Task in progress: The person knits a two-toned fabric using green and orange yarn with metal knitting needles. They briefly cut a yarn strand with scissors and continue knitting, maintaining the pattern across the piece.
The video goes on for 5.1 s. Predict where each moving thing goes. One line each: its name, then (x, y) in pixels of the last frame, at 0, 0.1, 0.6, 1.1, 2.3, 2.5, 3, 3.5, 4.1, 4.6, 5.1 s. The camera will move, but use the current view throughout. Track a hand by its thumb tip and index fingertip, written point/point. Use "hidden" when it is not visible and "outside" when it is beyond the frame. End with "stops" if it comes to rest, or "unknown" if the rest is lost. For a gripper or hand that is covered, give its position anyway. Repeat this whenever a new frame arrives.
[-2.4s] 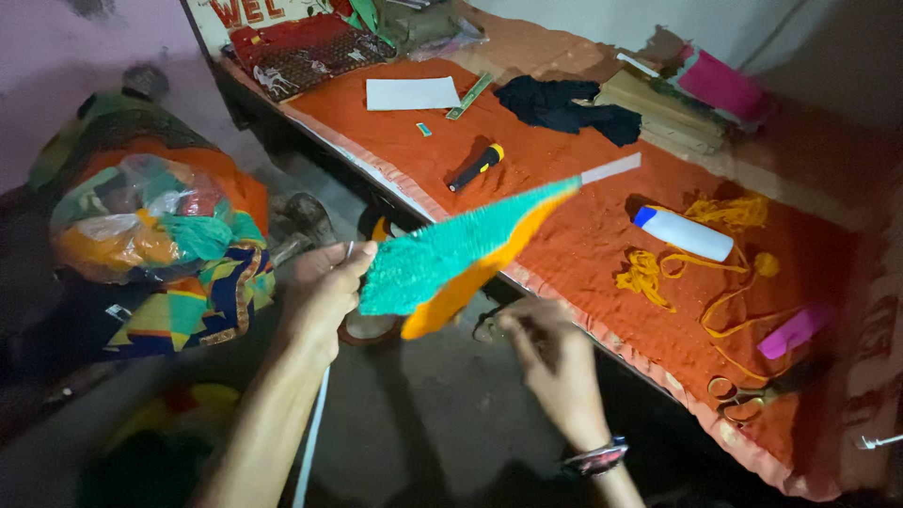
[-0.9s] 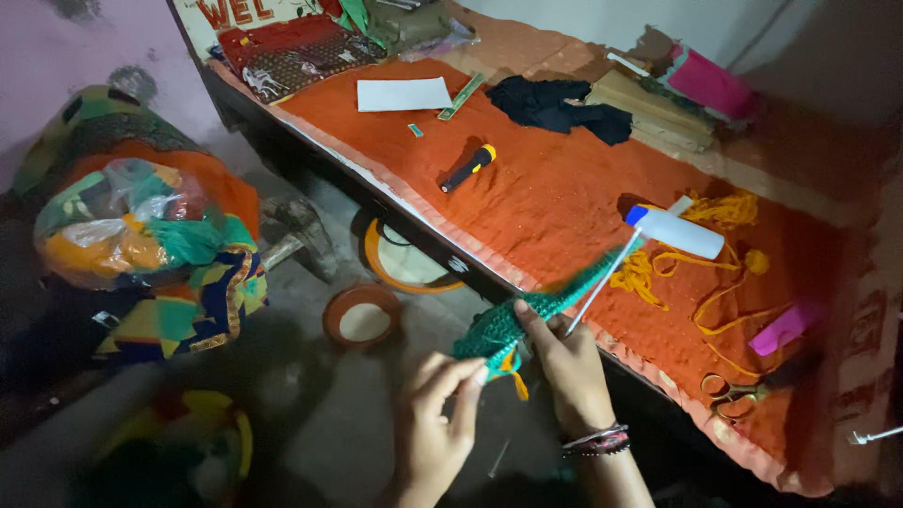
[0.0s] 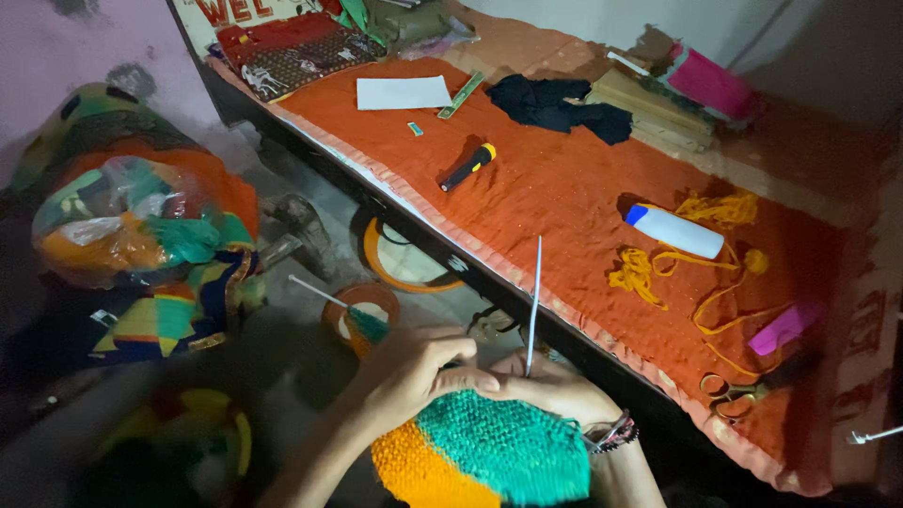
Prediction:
green and orange knitted piece on its needle: (473, 440) (470, 435) (422, 365) (427, 387) (426, 333) (420, 333) (415, 334) (410, 341) (409, 341) (406, 345) (405, 347)
bare metal knitting needle: (529, 367) (523, 367) (580, 341) (562, 337) (550, 358) (546, 361) (536, 366) (530, 375) stops
left hand: (495, 385)/(457, 369) (490, 379)/(439, 367) (427, 314)/(413, 324) (430, 328)/(382, 347) (394, 360)/(405, 326) (386, 366)/(401, 334) (379, 403)/(392, 363) (373, 407)/(383, 367) (374, 408)/(383, 376) (370, 407)/(383, 381) (379, 409)/(389, 378)
right hand: (482, 392)/(500, 409) (491, 385)/(476, 391) (531, 329)/(507, 309) (506, 329)/(484, 327) (539, 319)/(522, 321) (533, 324)/(513, 326) (528, 326)/(504, 331) (523, 331)/(496, 334) stops

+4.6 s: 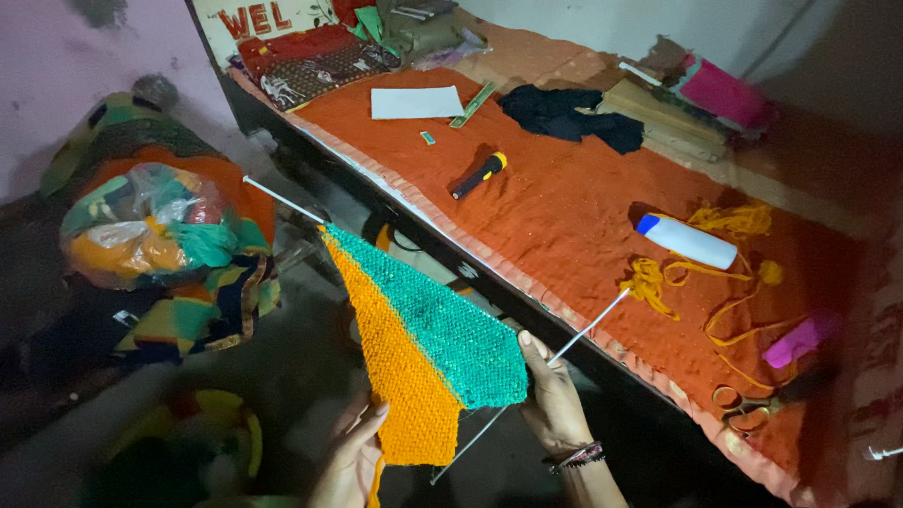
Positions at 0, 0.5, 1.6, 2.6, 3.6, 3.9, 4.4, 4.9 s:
green and orange knitted piece on its needle: (415, 347) (414, 349) (412, 346) (445, 388) (431, 381) (424, 395) (405, 394) (390, 387)
bare metal knitting needle: (532, 378) (530, 379) (532, 381) (529, 373) (546, 357) (534, 366) (564, 354) (582, 353)
left hand: (379, 407)/(392, 383) (387, 409)/(397, 379) (381, 409)/(398, 384) (465, 352)/(462, 337) (442, 358)/(450, 324) (446, 366)/(459, 331) (435, 349)/(442, 335) (420, 333)/(426, 320)
right hand: (525, 333)/(503, 342) (526, 337)/(500, 339) (526, 337)/(500, 339) (493, 350)/(473, 360) (497, 337)/(476, 324) (483, 360)/(468, 347) (505, 349)/(501, 350) (528, 342)/(520, 344)

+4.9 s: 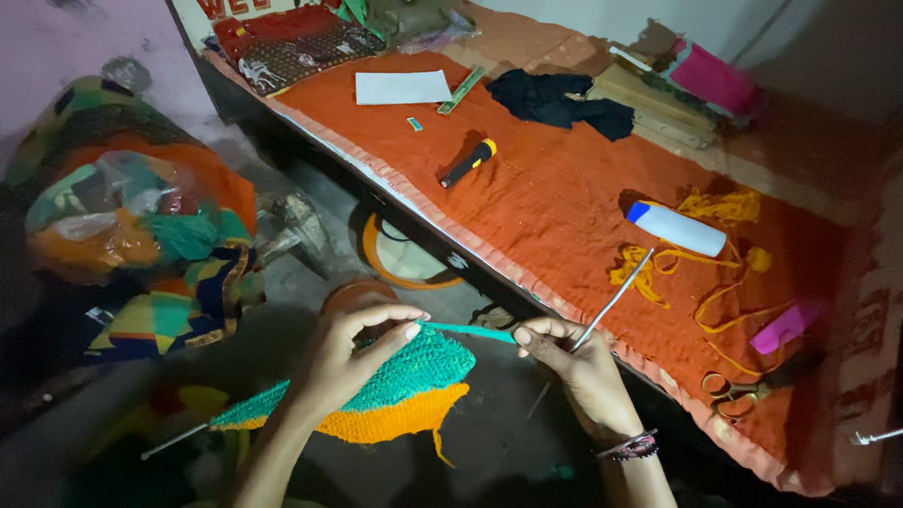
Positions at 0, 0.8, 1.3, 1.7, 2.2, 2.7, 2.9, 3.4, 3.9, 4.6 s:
green and orange knitted piece on its needle: (381, 388) (379, 385) (400, 369) (418, 356) (421, 349) (404, 350) (397, 352) (369, 320) (329, 287) (336, 311)
bare metal knitting needle: (577, 346) (573, 340) (623, 287) (631, 330) stops
large brass-handled scissors: (759, 387) (759, 387) (759, 387) (759, 387) (760, 379) (763, 396) (720, 373) (554, 313) (439, 383) (429, 382)
left hand: (412, 331)/(419, 317) (409, 330)/(415, 316) (414, 322)/(421, 307) (426, 315)/(430, 304) (428, 310)/(435, 300) (413, 303)/(423, 298) (405, 296)/(416, 291) (373, 264)/(383, 259) (355, 245)/(364, 238) (379, 274)/(379, 264)
right hand: (524, 339)/(516, 340) (548, 325)/(535, 318) (620, 294)/(619, 285) (594, 314)/(592, 305) (711, 382)/(725, 384) (716, 373)/(717, 377) (709, 362)/(707, 366) (562, 349)/(537, 382) (454, 392)/(432, 403) (456, 383)/(430, 393)

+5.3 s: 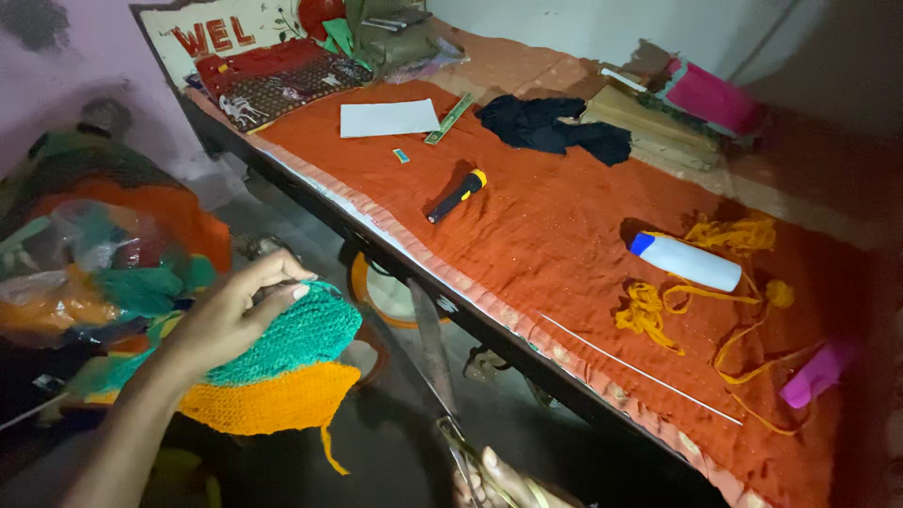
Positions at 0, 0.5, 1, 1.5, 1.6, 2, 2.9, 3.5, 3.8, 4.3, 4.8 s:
green and orange knitted piece on its needle: (268, 364) (307, 374) (316, 369) (324, 365) (333, 361) (369, 357) (392, 372) (394, 374) (390, 378) (392, 383) (374, 375)
large brass-handled scissors: (449, 416) (436, 392) (442, 356) (471, 331) (509, 313) (606, 312) (613, 352) stops
left hand: (301, 294)/(307, 288) (350, 313)/(356, 303) (356, 318)/(366, 310) (363, 311)/(370, 301) (363, 305)/(370, 298) (388, 307)/(394, 299) (396, 335)/(405, 337) (395, 345)/(402, 340) (393, 348)/(401, 342) (396, 354)/(403, 345) (379, 338)/(387, 332)
right hand: (491, 425)/(457, 448) (469, 417)/(436, 461) (469, 381)/(444, 430) (479, 365)/(464, 400) (509, 351)/(509, 370) (607, 349)/(628, 351) (655, 322)/(654, 295) (581, 297)/(595, 279) (542, 296)/(553, 282) (708, 344)/(710, 332) (709, 358)/(723, 362)

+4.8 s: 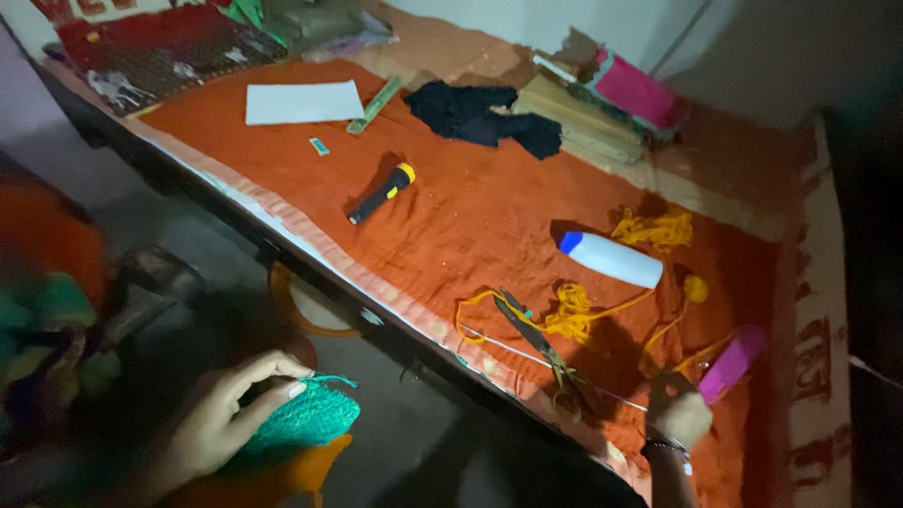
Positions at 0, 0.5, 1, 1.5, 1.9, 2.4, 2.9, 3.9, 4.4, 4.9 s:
green and orange knitted piece on its needle: (289, 435) (249, 456) outside outside outside outside outside outside outside outside
long orange yarn strand: (663, 373) (554, 408) outside outside outside outside outside outside outside outside
left hand: (295, 390)/(307, 379) (287, 381)/(302, 366) (269, 417)/(289, 400) (225, 446)/(255, 420) (227, 451)/(251, 422) (229, 457)/(251, 431) (233, 464)/(258, 436) (252, 475)/(279, 448) (259, 484)/(280, 457) (255, 466)/(279, 435)
right hand: (652, 370)/(664, 372) (434, 336)/(421, 331) (407, 388)/(397, 376) (365, 443)/(355, 438) (384, 418)/(367, 408) (369, 436)/(360, 410) (355, 448)/(343, 414) (361, 418)/(348, 402) (347, 441)/(337, 407) (329, 465)/(323, 428)

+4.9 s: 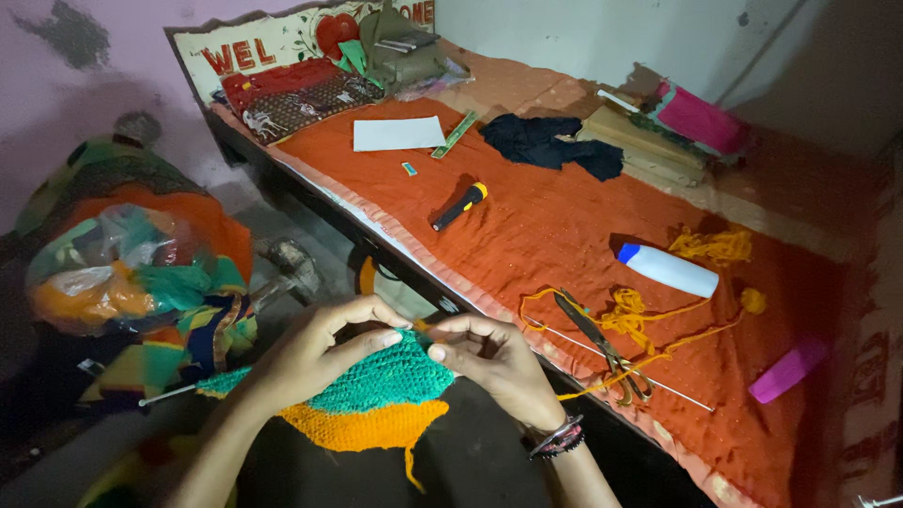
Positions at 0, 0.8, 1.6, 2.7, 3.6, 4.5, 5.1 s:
green and orange knitted piece on its needle: (361, 392) (361, 402) (363, 391) (373, 380) (353, 390) (332, 404) (354, 412)
bare metal knitting needle: (622, 364) (622, 364) (604, 361) (736, 234) (526, 310) (531, 328) (514, 335)
long orange yarn strand: (573, 395) (584, 398) (616, 346) stops
left hand: (395, 341)/(405, 329) (397, 348)/(406, 338) (385, 336)/(388, 327) (387, 341)/(393, 332) (380, 334)/(393, 320) (380, 356)/(390, 335) (395, 367)/(409, 337)
right hand: (436, 352)/(429, 335) (454, 346)/(438, 330) (577, 330)/(567, 325) (717, 248)/(717, 249) (531, 328)/(507, 304) (523, 362)/(501, 324) (517, 359)/(500, 328)

